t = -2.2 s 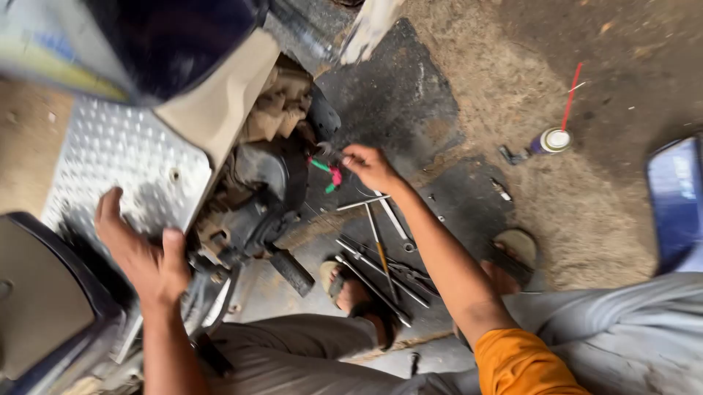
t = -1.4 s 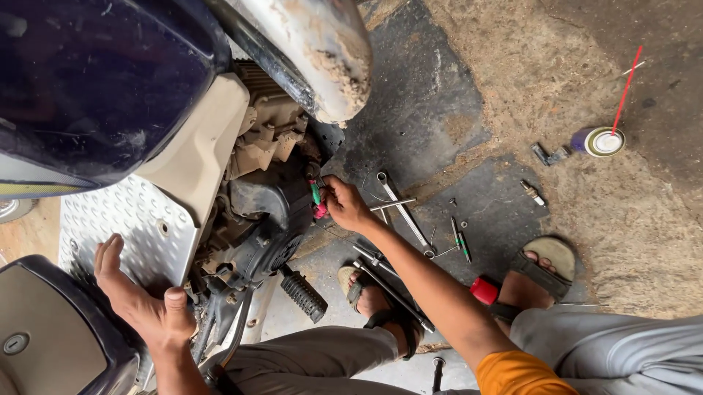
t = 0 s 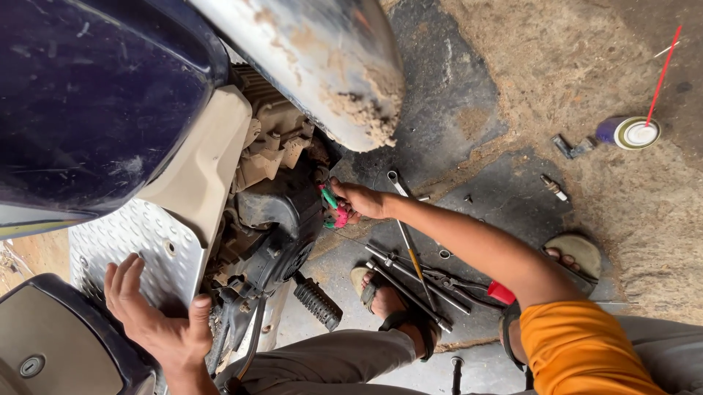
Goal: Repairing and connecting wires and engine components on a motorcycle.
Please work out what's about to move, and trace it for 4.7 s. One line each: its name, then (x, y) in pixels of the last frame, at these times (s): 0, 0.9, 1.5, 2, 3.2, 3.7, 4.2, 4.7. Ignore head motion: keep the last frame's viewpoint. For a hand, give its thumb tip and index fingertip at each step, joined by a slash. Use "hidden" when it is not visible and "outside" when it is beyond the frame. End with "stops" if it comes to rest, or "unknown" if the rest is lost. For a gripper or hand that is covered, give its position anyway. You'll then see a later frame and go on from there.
open-end steel spanner: (328, 185) (328, 193) hidden hidden hidden (343, 167) (338, 162) (349, 158)
green and pink taped cable with connector: (339, 214) (339, 214) (355, 217) (364, 223) (348, 216) (335, 192) stops
left hand: (199, 294)/(139, 261) (214, 300)/(139, 265) (395, 219)/(362, 218) (379, 222)/(335, 219) (355, 200)/(346, 196) (379, 211)/(385, 212) (368, 186)/(367, 178) (333, 161)/(342, 155)
right hand: (334, 176)/(345, 210) (335, 190)/(345, 221) (331, 196)/(348, 214) (343, 203)/(356, 216) (348, 191)/(343, 192) (342, 168)/(353, 167) (338, 170)/(345, 164) (403, 122)/(393, 126)

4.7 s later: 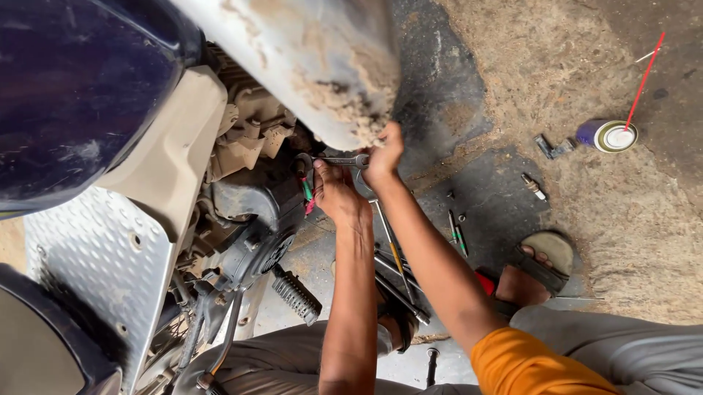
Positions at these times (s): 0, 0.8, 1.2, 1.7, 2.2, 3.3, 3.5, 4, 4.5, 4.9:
open-end steel spanner: (334, 161) (355, 183) (354, 181) (356, 173) (358, 164) (419, 181) stops
green and pink taped cable with connector: (310, 203) (310, 203) (310, 203) (310, 203) (310, 203) (305, 242) (294, 253) (199, 296) outside outside
left hand: (317, 163)/(326, 157) (322, 154)/(330, 144) (323, 156)/(330, 143) (325, 167)/(331, 155) (342, 170)/(355, 163) (352, 225)/(341, 217) (344, 231)/(331, 225) (364, 239)/(363, 237) (323, 357)/(327, 320) (302, 382)/(306, 364)
right hand: (388, 125)/(379, 128) (417, 168)/(402, 152) (410, 174)/(405, 159) (403, 141)/(395, 131) (396, 149)/(376, 155) (342, 219)/(340, 207) (338, 207)/(341, 202) (276, 189)/(291, 184) (249, 316)/(242, 261) (315, 385)/(309, 344)

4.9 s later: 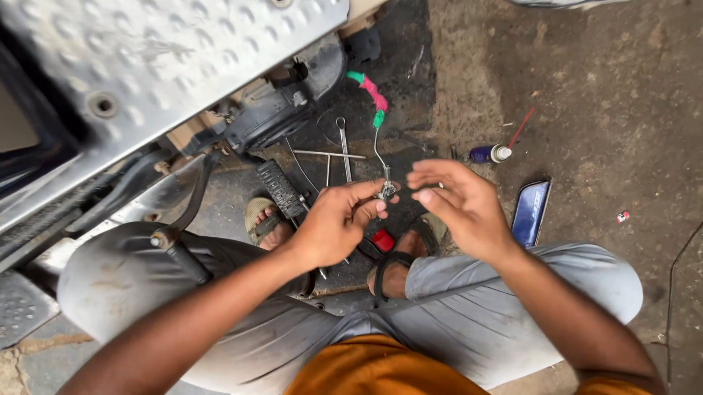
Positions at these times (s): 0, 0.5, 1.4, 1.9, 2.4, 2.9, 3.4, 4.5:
green and pink taped cable with connector: (378, 100) (381, 72) (351, 96) (344, 98) (338, 99) (338, 99) (337, 94) (346, 84)
left hand: (383, 207)/(392, 191) (379, 203)/(393, 180) (391, 208)/(379, 186) (389, 209)/(377, 186) (389, 210)/(377, 187) (390, 215)/(378, 189) (388, 211)/(376, 185) (381, 204)/(374, 181)
right hand: (422, 196)/(417, 167) (398, 207)/(407, 179) (399, 211)/(387, 200) (406, 211)/(395, 200) (408, 210)/(394, 199) (408, 211)/(396, 203) (411, 207)/(400, 198) (409, 205)/(412, 176)

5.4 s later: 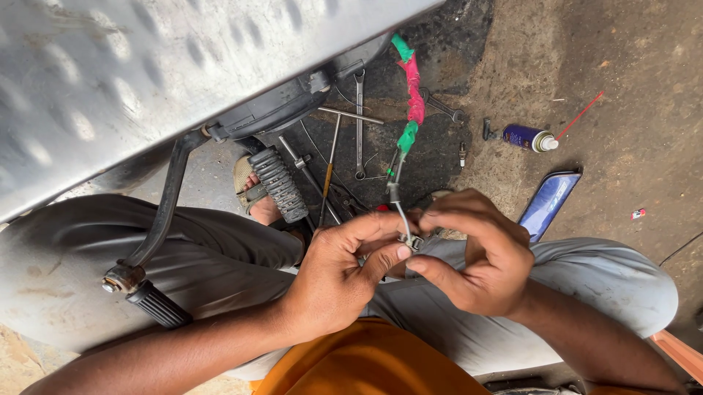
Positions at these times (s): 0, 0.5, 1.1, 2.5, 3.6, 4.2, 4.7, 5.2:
green and pink taped cable with connector: (416, 102) (416, 102) (408, 104) (425, 104) (408, 116) (405, 114) (400, 110) (405, 92)
left hand: (402, 248)/(418, 223) (403, 242)/(399, 231) (396, 232)/(398, 231) (413, 252)/(405, 199) (420, 283)/(410, 248) (403, 262)/(401, 245) (389, 253)/(396, 241) (385, 232)/(388, 218)
right hand: (414, 259)/(432, 216) (401, 247)/(416, 232) (398, 243)/(418, 238) (419, 267)/(450, 237) (414, 246)/(423, 233) (420, 128)/(401, 133) (400, 116)/(387, 120) (397, 17)/(378, 30)

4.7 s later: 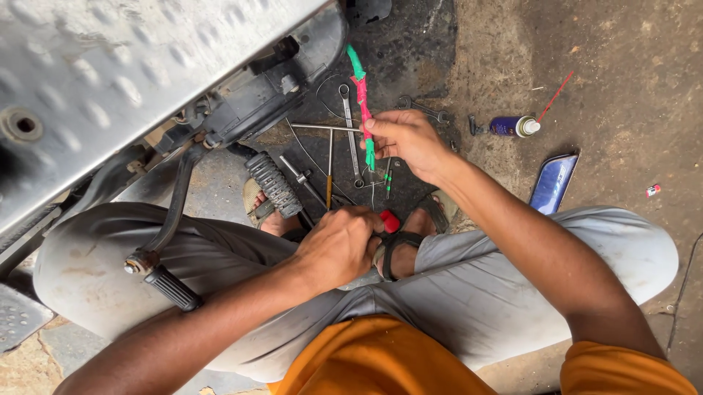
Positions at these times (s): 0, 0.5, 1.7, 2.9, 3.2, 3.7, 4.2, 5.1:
green and pink taped cable with connector: (366, 114) (369, 99) (367, 99) (371, 106) (364, 106) (359, 108) (362, 110) (355, 107)
left hand: (375, 241)/(381, 230) (371, 223)/(372, 211) (372, 219)/(373, 204) (382, 223)/(381, 216) (378, 227)/(380, 220) (383, 225)/(381, 219) (387, 233)/(377, 223) (357, 164)/(361, 169)
right hand: (370, 120)/(361, 126) (354, 41)/(341, 54) (371, 54)/(348, 70) (374, 100)/(352, 106) (384, 157)/(375, 163) (388, 183)/(375, 187) (389, 179)/(380, 175) (387, 174)/(382, 173)

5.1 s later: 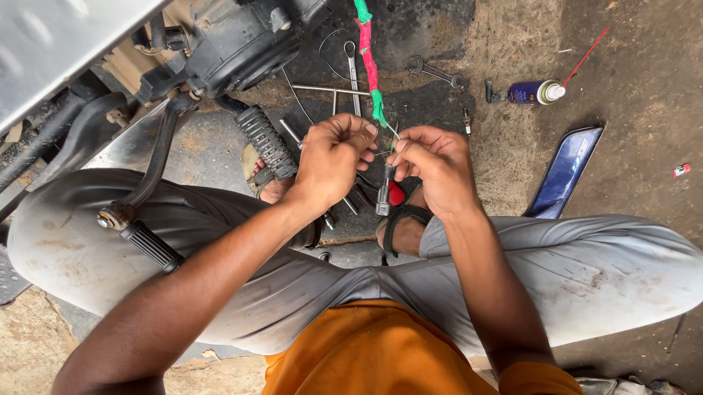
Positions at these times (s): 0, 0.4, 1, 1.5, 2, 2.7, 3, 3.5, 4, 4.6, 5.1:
green and pink taped cable with connector: (370, 68) (368, 51) (371, 56) (382, 56) (368, 66) (389, 59) (420, 47) (416, 46) (403, 52) (393, 74) (390, 69)
long double-ended ring spanner: (355, 93) (355, 93) (355, 93) (355, 93) (355, 93) (355, 93) (355, 93) (370, 115) (352, 184) (544, 176) (450, 253)
left hand: (368, 132)/(373, 137) (377, 114)/(387, 122) (379, 128)/(387, 134) (383, 184)/(410, 144) (403, 194)/(415, 164) (403, 199)/(399, 168) (413, 186)/(410, 154) (414, 160)/(408, 123) (407, 151)/(397, 121) (406, 171)/(403, 149) (397, 181)/(410, 150)
right hand: (401, 144)/(396, 144) (417, 127)/(407, 127) (406, 131)/(398, 134) (428, 120)/(418, 121) (409, 132)/(395, 132) (433, 122)/(426, 114) (411, 129)/(410, 127) (361, 145)/(374, 143) (352, 166)/(348, 167) (426, 191)/(419, 176) (436, 224)/(449, 212)

